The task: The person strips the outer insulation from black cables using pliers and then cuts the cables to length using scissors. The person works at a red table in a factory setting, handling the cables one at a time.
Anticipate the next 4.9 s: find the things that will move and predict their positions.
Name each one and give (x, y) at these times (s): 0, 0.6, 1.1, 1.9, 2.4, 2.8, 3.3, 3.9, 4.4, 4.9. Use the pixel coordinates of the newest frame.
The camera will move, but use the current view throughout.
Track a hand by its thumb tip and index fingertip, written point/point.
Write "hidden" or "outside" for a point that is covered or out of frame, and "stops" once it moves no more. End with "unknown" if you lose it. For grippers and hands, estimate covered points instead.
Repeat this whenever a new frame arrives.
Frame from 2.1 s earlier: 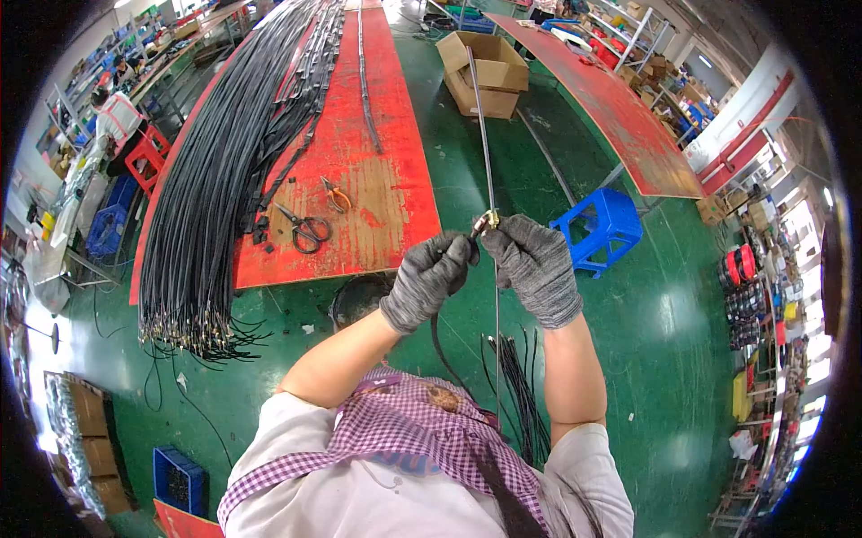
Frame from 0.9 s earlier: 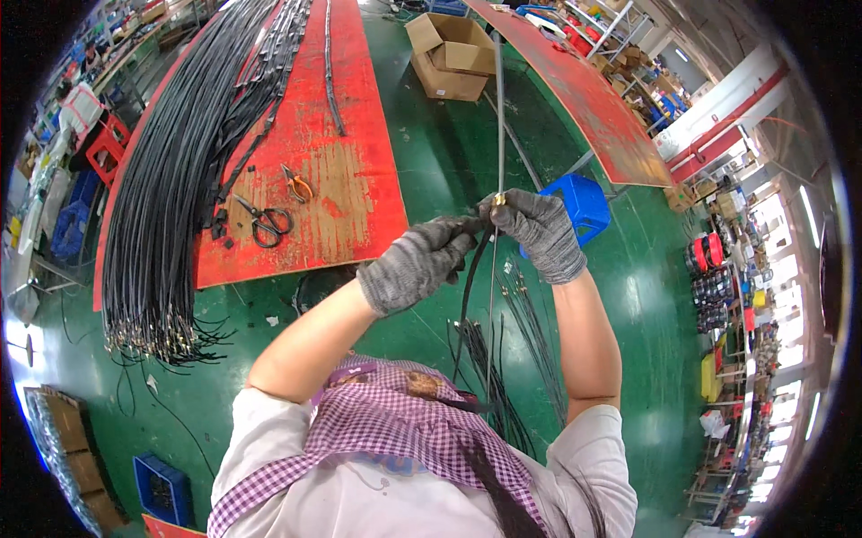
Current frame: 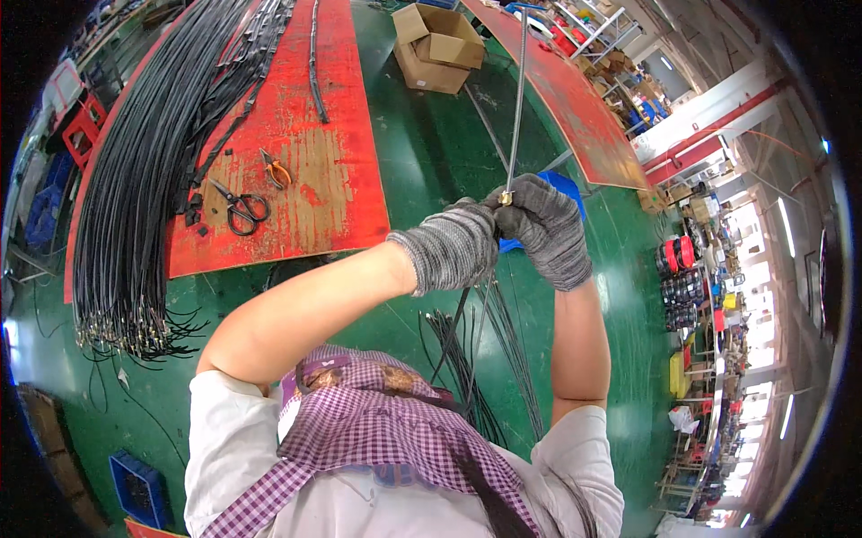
black cable bundle with brass terminal and gray tip: (504, 204) (522, 173) (506, 178) (557, 184) (482, 210) (454, 194) (394, 65) (243, 257) (235, 254) (255, 253)
long black sleeve tube: (314, 56) (314, 56) (314, 56) (314, 56) (314, 56) (314, 56) (314, 56) (314, 56) (314, 56) (319, 125)
orange-handled pliers: (275, 168) (275, 168) (275, 168) (275, 168) (275, 168) (275, 168) (274, 167) (273, 166) (231, 179) (231, 179)
green pull string with hook: hidden hidden hidden hidden hidden hidden hidden hidden (296, 163) (344, 212)
left hand: (470, 260)/(468, 251) (497, 198)/(520, 218) (486, 211)/(501, 207) (543, 211)/(548, 215) (477, 226)/(477, 217) (430, 220)/(449, 200) outside (243, 263)/(251, 266) (234, 258)/(243, 263) (252, 258)/(262, 264)
right hand: (497, 216)/(499, 204) (518, 179)/(504, 175) (496, 195)/(485, 181) (560, 198)/(545, 190) (494, 213)/(489, 209) (467, 196)/(460, 195) outside (278, 192)/(296, 175) (288, 163)/(306, 163) (334, 202)/(343, 207)

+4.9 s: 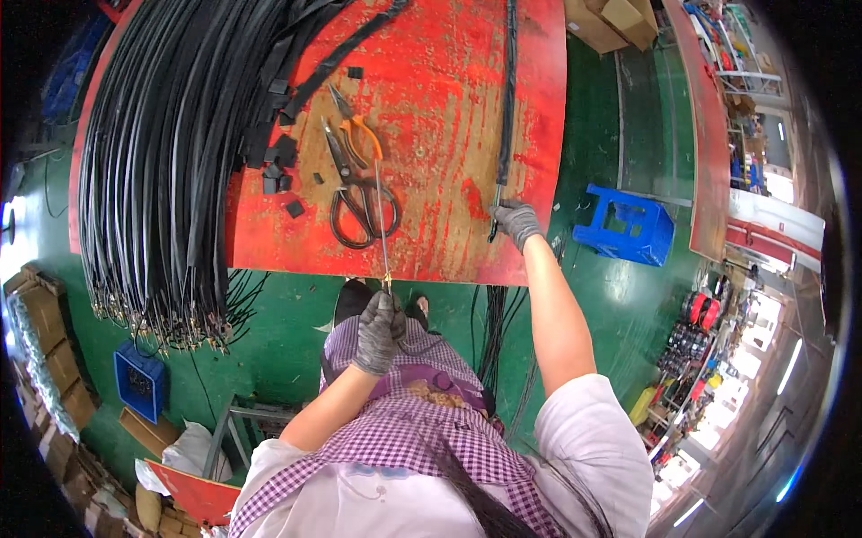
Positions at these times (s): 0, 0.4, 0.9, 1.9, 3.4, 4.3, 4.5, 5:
black cable bundle with brass terminal and gray tip: (387, 285) (412, 305) (425, 318) (456, 241) (375, 320) (465, 281) (494, 291) (555, 354)
long black sleeve tube: (509, 87) (490, 98) stops
green pull string with hook: (496, 222) (486, 241) (482, 288) (467, 288) (452, 223) (463, 276) (494, 287) (552, 340)
left hand: (383, 296)/(395, 307) (414, 317)/(423, 325) (427, 329)/(437, 333) (454, 241)/(460, 251) (370, 328)/(375, 338) (455, 290)/(454, 295) (476, 294)/(478, 297) (538, 361)/(541, 351)
right hand: (490, 204)/(493, 208) (485, 238)/(484, 242) (479, 343)/(488, 336) (474, 275)/(484, 251) (450, 221)/(446, 206) (457, 298)/(460, 280) (491, 305)/(497, 292) (558, 378)/(556, 366)

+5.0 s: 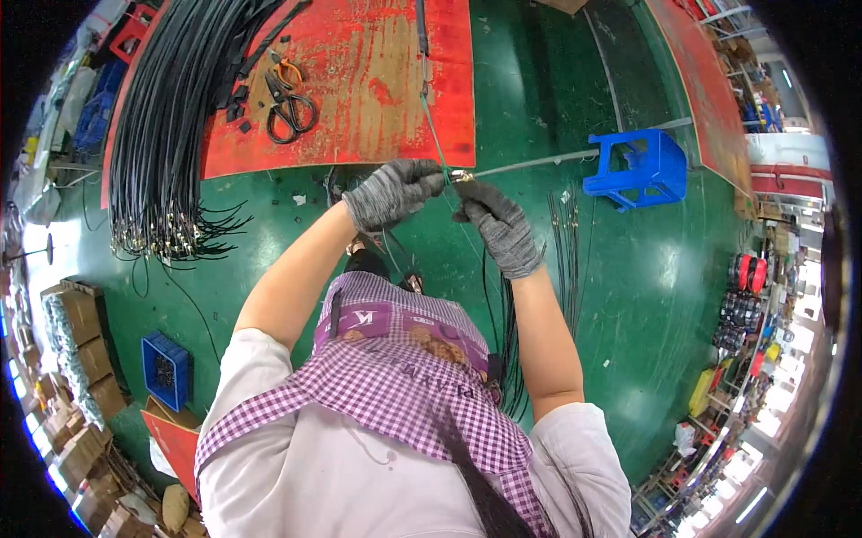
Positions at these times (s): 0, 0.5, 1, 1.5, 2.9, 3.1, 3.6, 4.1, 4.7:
black cable bundle with brass terminal and gray tip: (458, 178) (484, 215) (465, 203) (422, 225) (370, 132) (367, 118) (367, 121) (369, 106) (365, 83)
long black sleeve tube: (422, 27) (422, 27) (422, 27) (422, 27) (383, 58) (380, 46) (379, 51) (381, 45) (394, 25)
green pull string with hook: (442, 155) (470, 179) (448, 171) (412, 179) (346, 132) (341, 115) (349, 121) (368, 108) (348, 77)
left hand: (438, 188)/(448, 186) (454, 224)/(461, 208) (444, 230)/(455, 202) (361, 130)/(384, 126) (380, 53)/(377, 68) (375, 42)/(374, 54) (373, 50)/(374, 66) (374, 52)/(382, 70) (389, 30)/(395, 44)
right hand: (471, 208)/(465, 192) (473, 232)/(478, 207) (448, 217)/(443, 205) (412, 240)/(405, 241) (376, 134)/(364, 144) (373, 122)/(360, 131) (359, 128)/(361, 132) (368, 121)/(378, 120) (356, 88)/(354, 101)

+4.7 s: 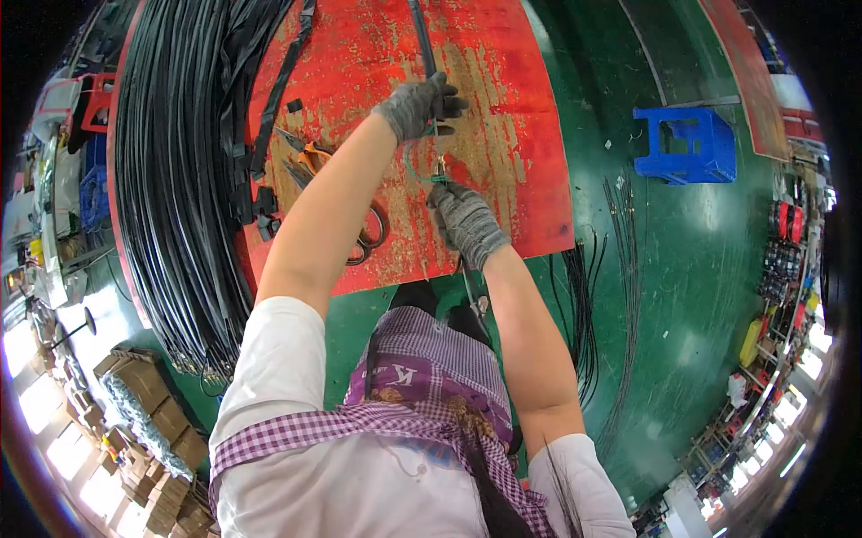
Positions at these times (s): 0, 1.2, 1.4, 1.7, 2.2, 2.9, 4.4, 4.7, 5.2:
black cable bundle with brass terminal and gray tip: (442, 178) (458, 184) (463, 222) (464, 199) (471, 241) (489, 232) (495, 277) (490, 283) (472, 185)
long black sleeve tube: (423, 40) (422, 43) (421, 28) (427, 52) (451, 55) (424, 33) (450, 63) (439, 51) (437, 27)
green pull string with hook: (415, 169) (452, 160) (453, 160) (455, 161) hidden hidden hidden hidden hidden
left hand: (444, 77)/(455, 92) (440, 76)/(442, 100) (438, 64)/(446, 88) (450, 86)/(455, 114) (478, 106)/(485, 127) (443, 47)/(449, 66) (479, 135)/(481, 142) (465, 139)/(470, 139) (455, 113)/(459, 110)
right hand: (433, 190)/(433, 204) (449, 172)/(445, 185) (440, 160)/(442, 159) (454, 185)/(456, 183) (479, 149)/(474, 173) (466, 153)/(468, 163) (462, 194)/(469, 182) (468, 204)/(472, 193) (324, 159)/(338, 143)

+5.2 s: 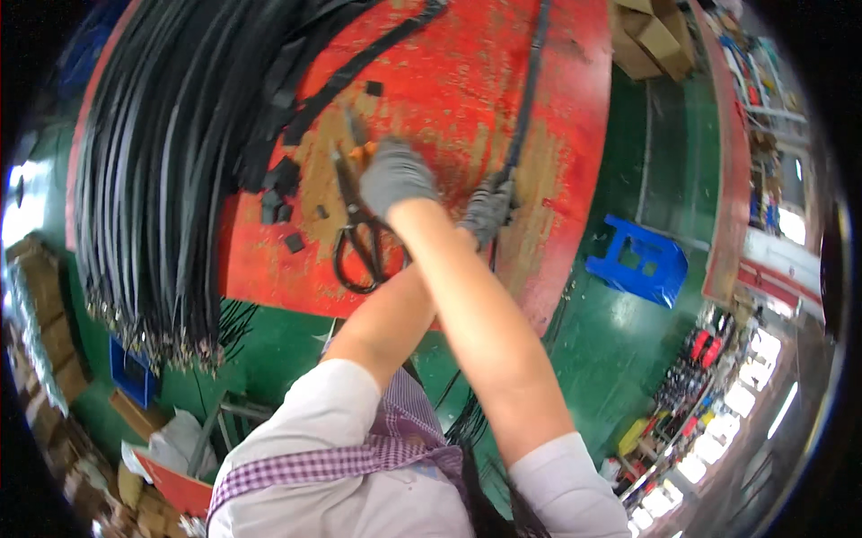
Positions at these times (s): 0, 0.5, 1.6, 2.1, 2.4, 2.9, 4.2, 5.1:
black cable bundle with brass terminal and gray tip: (493, 256) (493, 280) (521, 297) (522, 303) (508, 305) (480, 343) (430, 339) (420, 379)
long black sleeve tube: (529, 87) (531, 104) (568, 144) (571, 137) (552, 130) (554, 177) (504, 249) (531, 254)
orange-handled pliers: (364, 148) (564, 256) (558, 274) (551, 254) (537, 246) (520, 287) (481, 318) (463, 296)
left hand: (512, 184)/(514, 182) (521, 194)/(523, 171) (544, 234)/(547, 205) (547, 237)/(548, 208) (534, 230)/(534, 205) (466, 358)/(459, 332) (428, 371)/(420, 366) (403, 364)/(402, 365)
right hand: (376, 166)/(395, 154) (542, 284)/(551, 254) (561, 296)/(529, 272) (542, 274)/(530, 260) (532, 251)/(523, 252) (510, 293)/(503, 292) (470, 322)/(463, 326) (452, 320)/(446, 310)

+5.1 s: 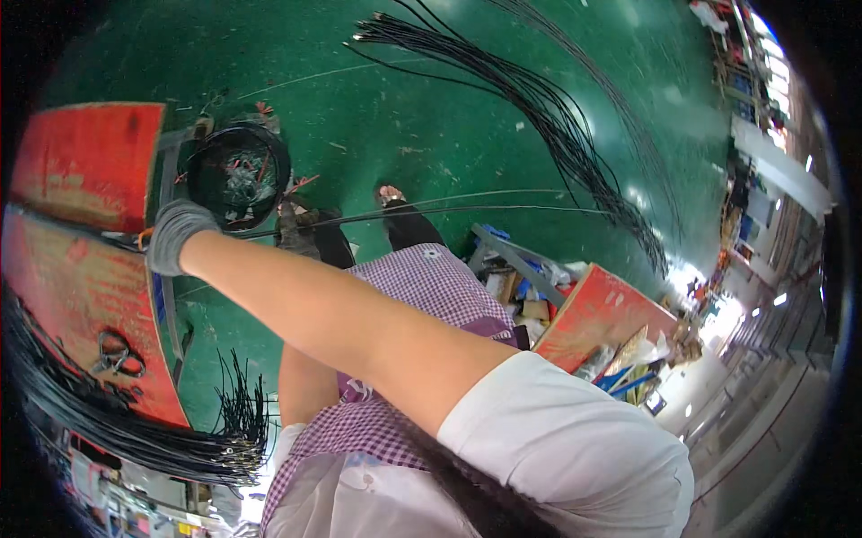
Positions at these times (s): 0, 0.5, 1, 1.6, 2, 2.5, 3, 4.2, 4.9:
black cable bundle with brass terminal and gray tip: (337, 221) (290, 240) (319, 254) (317, 244) (328, 278) (350, 245) (352, 240) (267, 230) (294, 233)
long black sleeve tube: (61, 223) (75, 218) (88, 257) (88, 229) (91, 239) (89, 218) (82, 240) hidden hidden
orange-handled pliers: (140, 241) (125, 240) (118, 268) (112, 239) (118, 248) (126, 230) (140, 250) (169, 214) (170, 215)
left hand: (293, 250)/(300, 249) (286, 267)/(293, 266) (248, 298)/(255, 295) (285, 300)/(292, 296) (272, 307)/(278, 302) (298, 306)/(305, 299) (314, 277)/(320, 270) (299, 232)/(305, 219) (357, 229)/(366, 217)
right hand: (166, 251)/(168, 246) (156, 252)/(159, 242) (157, 242)/(152, 239) (160, 248)/(156, 244) (154, 255)/(150, 251) (161, 251)/(162, 244) (163, 247)/(168, 239) (179, 223)/(193, 215) (187, 225)/(192, 219)

